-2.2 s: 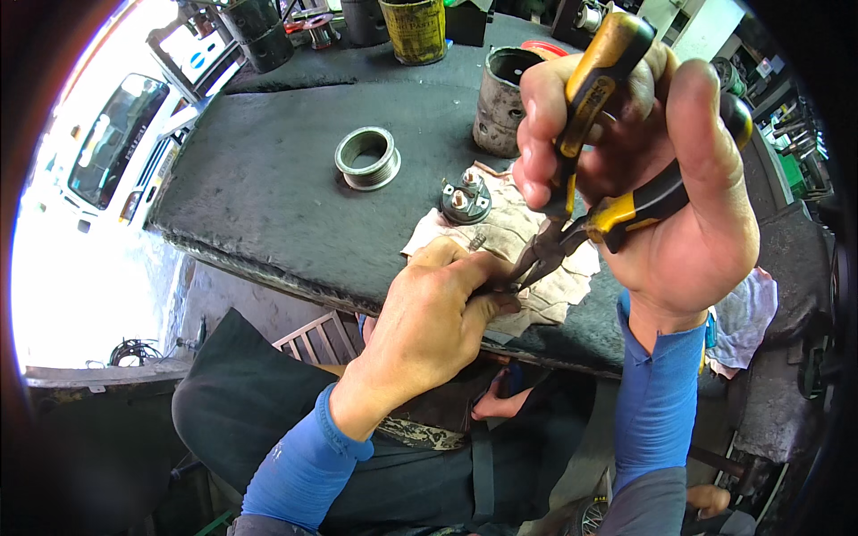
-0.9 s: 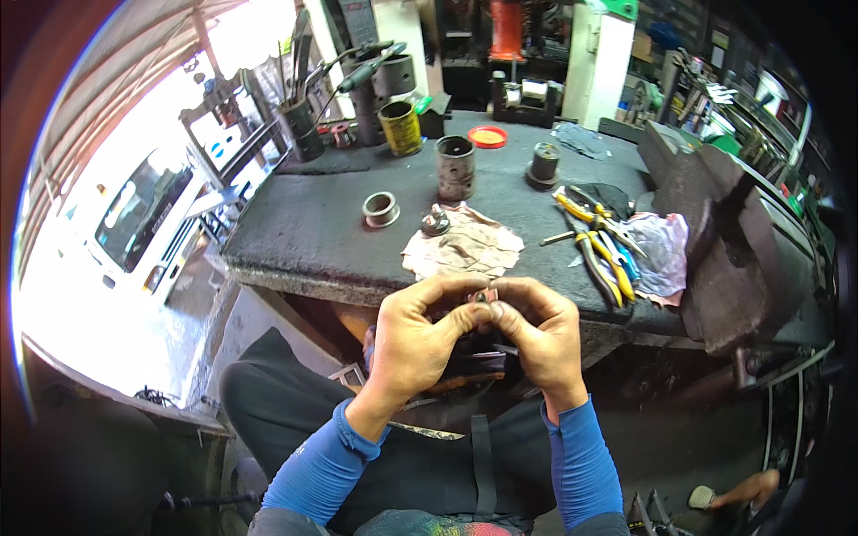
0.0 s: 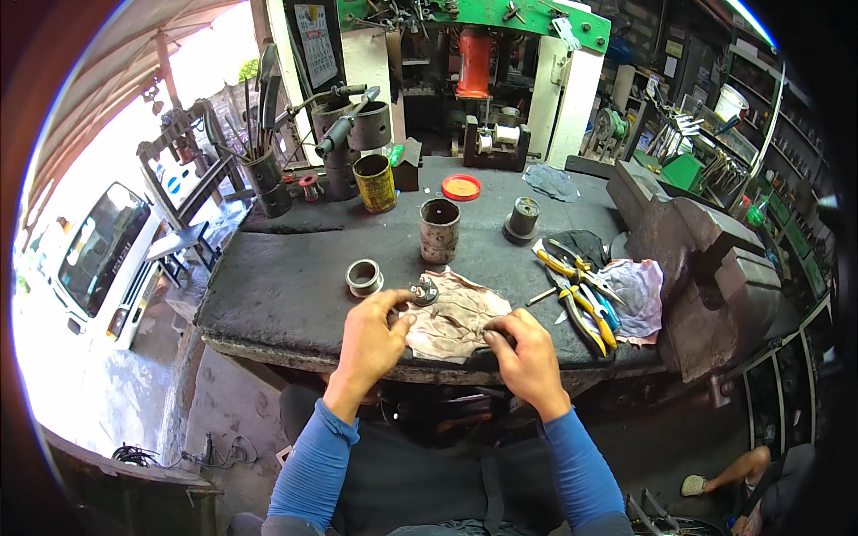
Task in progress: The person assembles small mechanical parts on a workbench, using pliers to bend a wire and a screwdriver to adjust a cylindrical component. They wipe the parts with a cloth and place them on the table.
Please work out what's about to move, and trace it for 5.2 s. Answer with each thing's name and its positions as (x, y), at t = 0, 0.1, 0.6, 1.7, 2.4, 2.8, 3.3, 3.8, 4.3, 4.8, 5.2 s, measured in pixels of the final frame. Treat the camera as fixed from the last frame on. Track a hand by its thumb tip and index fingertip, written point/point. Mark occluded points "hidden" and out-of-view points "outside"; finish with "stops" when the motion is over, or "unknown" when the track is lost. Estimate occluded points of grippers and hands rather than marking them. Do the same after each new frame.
cylindrical metal solenoid body: (521, 220) (521, 220) (521, 220) (505, 275) stops
left hand: (412, 318)/(411, 295) (424, 319)/(421, 304) (437, 323)/(430, 316) (434, 326)/(430, 318) (447, 330)/(448, 299) (429, 335)/(428, 307) (427, 415)/(423, 400) (385, 406)/(353, 376) (379, 418)/(359, 382) (395, 424)/(378, 392) (381, 417)/(365, 390)
right hand: (489, 337)/(492, 330) (474, 316)/(476, 309) (478, 305)/(484, 288) (511, 296)/(502, 258) (529, 369)/(532, 354) (485, 428)/(483, 427) (541, 448)/(566, 445) (539, 446)/(563, 443) (522, 445)/(540, 429) stops

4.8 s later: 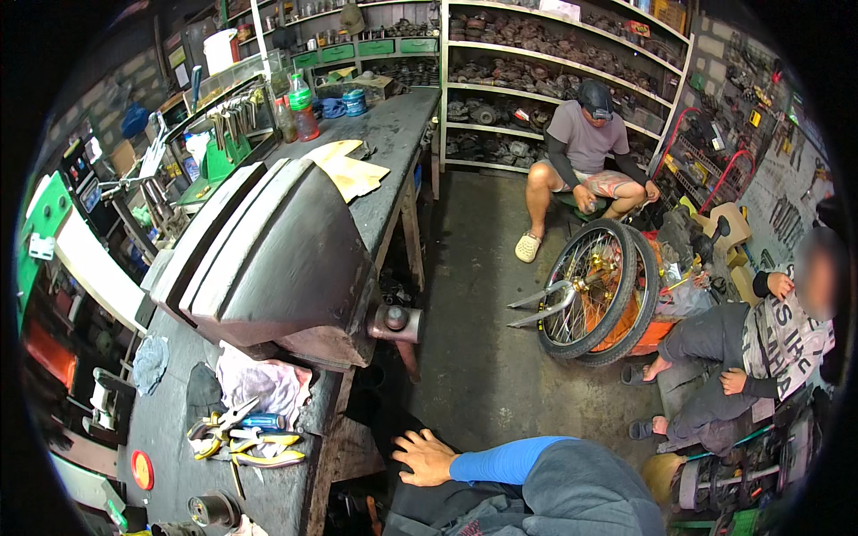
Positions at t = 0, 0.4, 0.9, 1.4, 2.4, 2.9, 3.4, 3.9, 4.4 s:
green lighter: (117, 519) (117, 519) (117, 519) (117, 519) (117, 519) (110, 510) (103, 501) (96, 490) hidden
right hand: (404, 475)/(396, 455) (405, 473)/(398, 455) (409, 469)/(402, 448) (414, 455)/(409, 433) (126, 493)/(120, 487) (139, 507)/(128, 498) (136, 509)/(127, 505) (97, 475)/(93, 469) unknown

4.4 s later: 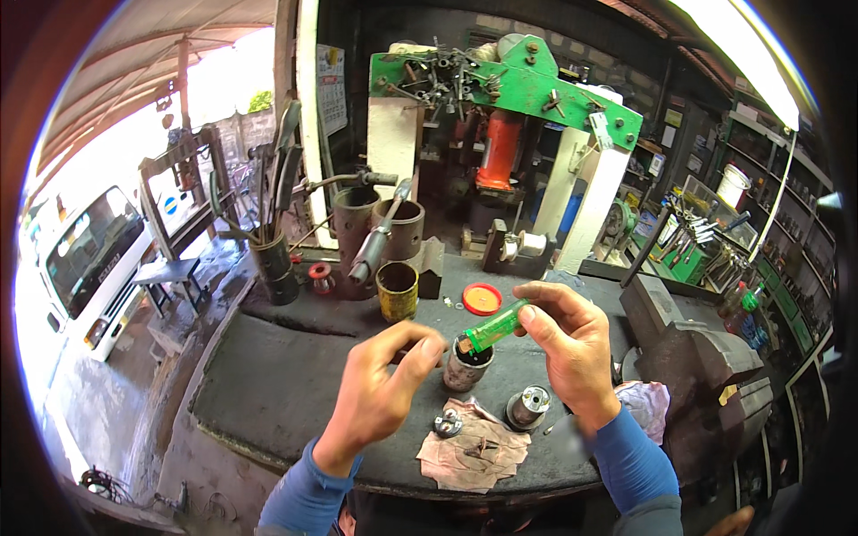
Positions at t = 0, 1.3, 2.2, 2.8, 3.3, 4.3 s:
green lighter: (493, 328) (424, 178) (404, 168) hidden hidden hidden
left hand: (431, 343)/(442, 354) (323, 177)/(306, 175) (311, 177)/(300, 165) (313, 177)/(302, 165) (316, 178)/(306, 165) (307, 184)/(295, 172)
right hand: (524, 311)/(516, 289) (428, 185)/(438, 176) (397, 174)/(429, 175) (395, 175)/(423, 172) (404, 164)/(433, 162) (427, 109)/(470, 130)

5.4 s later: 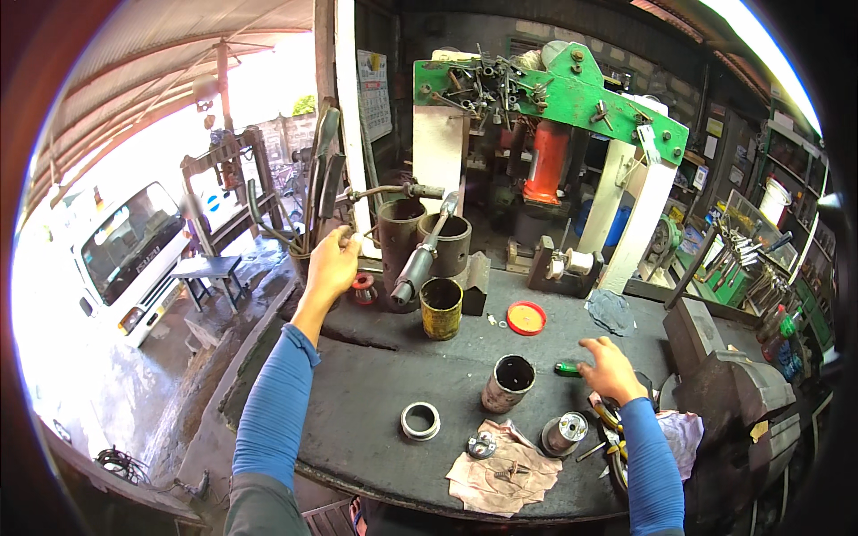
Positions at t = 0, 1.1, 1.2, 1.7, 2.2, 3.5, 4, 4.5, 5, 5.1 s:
left hand: (356, 237)/(343, 228) (365, 217)/(348, 217) (365, 206)/(345, 208) (356, 190)/(340, 194) (349, 188)/(344, 188) (404, 267)/(402, 264) (406, 268)/(396, 259) (372, 279)/(358, 272) (312, 517)/(290, 500) (305, 517)/(288, 499)
right hand: (581, 369)/(584, 350) (592, 528)/(588, 520) outside outside outside outside outside outside outside/(585, 527) outside/(578, 523)

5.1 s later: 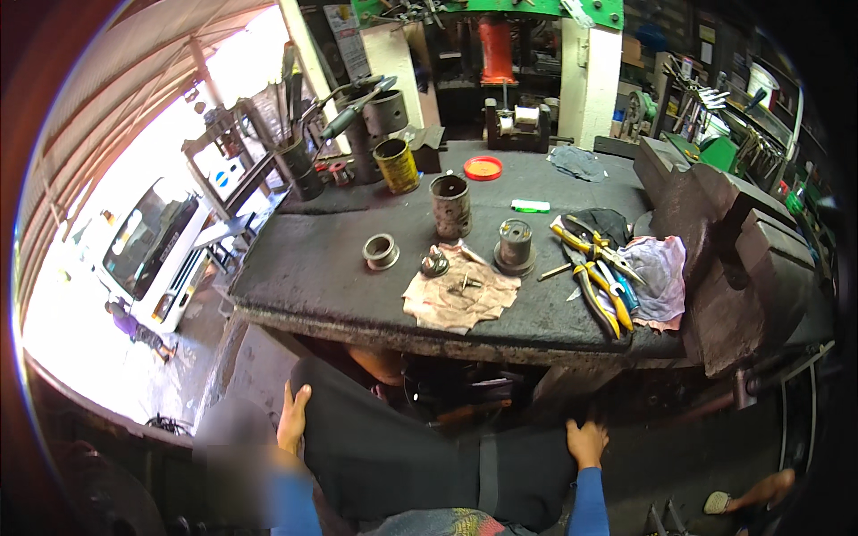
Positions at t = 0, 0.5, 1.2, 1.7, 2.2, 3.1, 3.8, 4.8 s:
black solenoid cap with terminals: (434, 264) (434, 264) (434, 264) (437, 267) (458, 246) (442, 264) stops
left hand: (305, 387)/(295, 379) (245, 320)/(254, 304) (383, 301)/(394, 266) (430, 280)/(447, 244) (456, 269)/(472, 223) (312, 159)/(320, 159) (319, 104)/(307, 116) (315, 104)/(314, 107)
right hand: (568, 422)/(590, 406) (559, 437)/(564, 424) (554, 434)/(557, 424) (556, 440)/(559, 431) (556, 442)/(558, 432) (561, 434)/(562, 425) (564, 439)/(566, 431) (562, 441)/(567, 433)

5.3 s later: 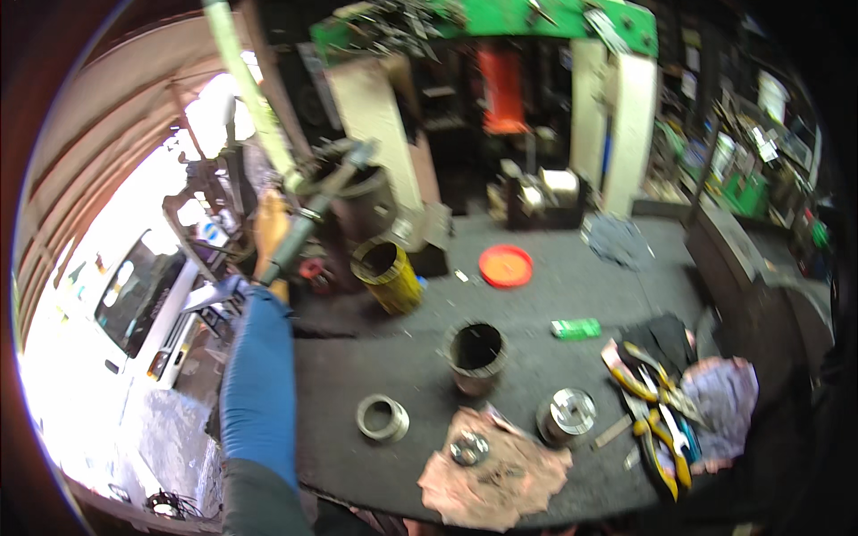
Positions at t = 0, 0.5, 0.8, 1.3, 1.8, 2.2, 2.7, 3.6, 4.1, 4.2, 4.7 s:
cylindrical metal solenoid body: (566, 417) (566, 417) (566, 417) (566, 417) (577, 415) (588, 488) (580, 486) (570, 504) stops
black solenoid cap with terminals: (468, 448) (468, 448) (468, 448) (468, 448) (468, 448) (468, 448) (468, 448) (468, 448) (472, 464) (476, 463) (467, 461)
left hand: (281, 193)/(282, 196) (251, 346)/(257, 331) (515, 483)/(534, 414) (565, 433)/(580, 352) (585, 428)/(582, 342) (593, 497)/(607, 423) (579, 498)/(605, 406) (441, 463)/(443, 436) (485, 491)/(493, 461) (489, 490)/(497, 459) (479, 489)/(487, 458)
right hand: (593, 534)/(597, 523) outside outside (522, 512)/(525, 499) (542, 534)/(545, 523) (596, 534)/(601, 519) (586, 497)/(608, 458) (500, 477)/(500, 461) (596, 481)/(607, 443) (596, 480)/(606, 443) (590, 484)/(601, 445)

